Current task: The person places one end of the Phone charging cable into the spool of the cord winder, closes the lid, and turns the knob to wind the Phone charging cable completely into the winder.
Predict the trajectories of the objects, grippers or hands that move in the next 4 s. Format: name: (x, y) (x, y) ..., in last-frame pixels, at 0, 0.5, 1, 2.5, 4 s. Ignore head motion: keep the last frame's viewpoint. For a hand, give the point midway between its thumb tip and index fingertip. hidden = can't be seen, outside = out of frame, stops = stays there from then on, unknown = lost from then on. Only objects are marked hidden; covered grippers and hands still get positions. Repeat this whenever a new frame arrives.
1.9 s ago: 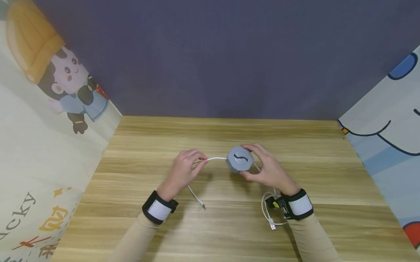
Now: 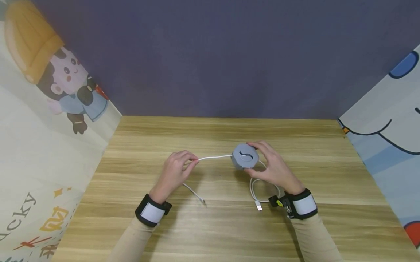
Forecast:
left hand: (199, 162) (196, 162) (198, 161) (225, 160) (215, 161)

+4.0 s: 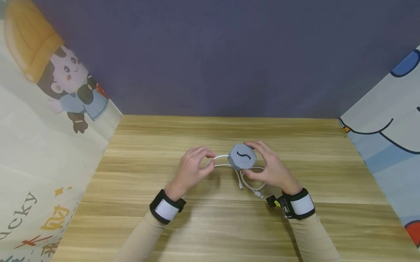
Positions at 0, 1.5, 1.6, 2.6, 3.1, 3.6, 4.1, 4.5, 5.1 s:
left hand: (216, 160) (210, 160) (210, 161) (210, 161) (219, 159) (227, 157) (229, 156) (228, 157) (224, 158)

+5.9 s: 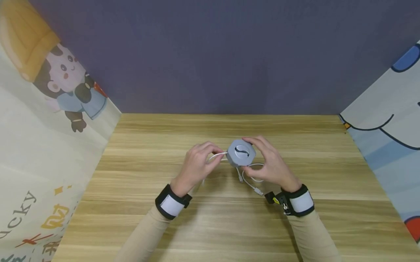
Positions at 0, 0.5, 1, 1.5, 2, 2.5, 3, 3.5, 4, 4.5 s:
gray hexagonal cord winder: (241, 153) (242, 153) (242, 153) (243, 153) (241, 153) (236, 155) (233, 154) (231, 149) (228, 138) (224, 134)
white phone charging cable: (224, 154) (223, 153) (224, 153) (224, 153) (222, 156) (239, 172) (240, 173) (246, 160) (237, 159) (233, 153)
left hand: (225, 155) (221, 155) (220, 155) (220, 157) (220, 144) (240, 155) (240, 155) (239, 150) (236, 138) (230, 132)
right hand: (245, 154) (246, 154) (247, 154) (247, 154) (246, 153) (244, 156) (241, 156) (241, 146) (228, 153) (224, 176)

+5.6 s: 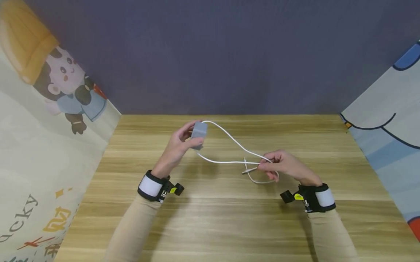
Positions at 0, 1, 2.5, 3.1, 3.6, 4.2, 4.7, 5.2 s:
gray hexagonal cord winder: (199, 135) (173, 137) (161, 139) (179, 137) (192, 138) (206, 141) (214, 145) (221, 151)
white phone charging cable: (234, 143) (224, 144) (218, 144) (219, 159) (219, 163) (222, 168) (230, 174) (235, 172)
left hand: (202, 130) (176, 132) (163, 134) (182, 134) (197, 134) (211, 139) (219, 144) (227, 150)
right hand: (263, 171) (278, 169) (289, 166) (276, 166) (264, 171) (254, 177) (252, 177) (243, 149)

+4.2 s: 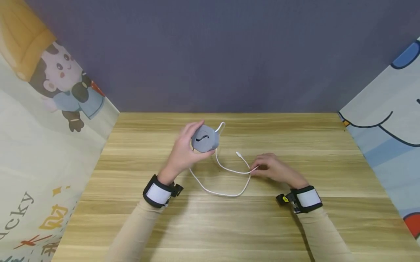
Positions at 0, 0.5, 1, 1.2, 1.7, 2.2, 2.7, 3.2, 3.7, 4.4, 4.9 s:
gray hexagonal cord winder: (205, 139) (213, 143) (220, 149) (221, 151) (222, 151) (223, 152) (223, 153) (223, 154) (226, 156) (227, 162) (226, 166)
white phone charging cable: (221, 166) (230, 172) (234, 170) (235, 170) (235, 169) (236, 169) (236, 168) (236, 168) (239, 167) (231, 178) (237, 180)
left hand: (210, 137) (219, 142) (226, 149) (227, 150) (228, 151) (228, 152) (228, 152) (228, 153) (231, 156) (228, 163) (227, 168)
right hand: (253, 175) (251, 175) (243, 147) (239, 149) (240, 149) (242, 150) (245, 150) (244, 152) (234, 158) (232, 164) (230, 169)

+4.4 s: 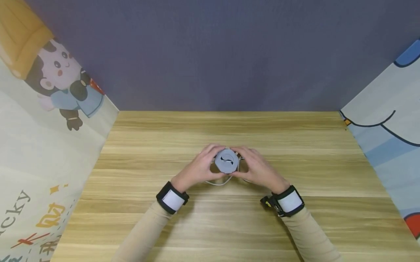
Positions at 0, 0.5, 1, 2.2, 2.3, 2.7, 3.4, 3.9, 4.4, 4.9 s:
gray hexagonal cord winder: (226, 161) (225, 165) (226, 168) (228, 171) (227, 171) (227, 168) (227, 160) stops
white phone charging cable: (230, 178) (236, 179) (237, 178) (239, 170) (238, 170) (238, 167) (245, 164) (243, 148) (241, 144) (239, 143)
left hand: (227, 162) (226, 167) (226, 169) (232, 172) (231, 172) (231, 170) (231, 160) (230, 156) (224, 155) (226, 159)
right hand: (231, 163) (229, 168) (230, 170) (235, 168) (234, 169) (237, 169) (235, 163) (231, 160) stops

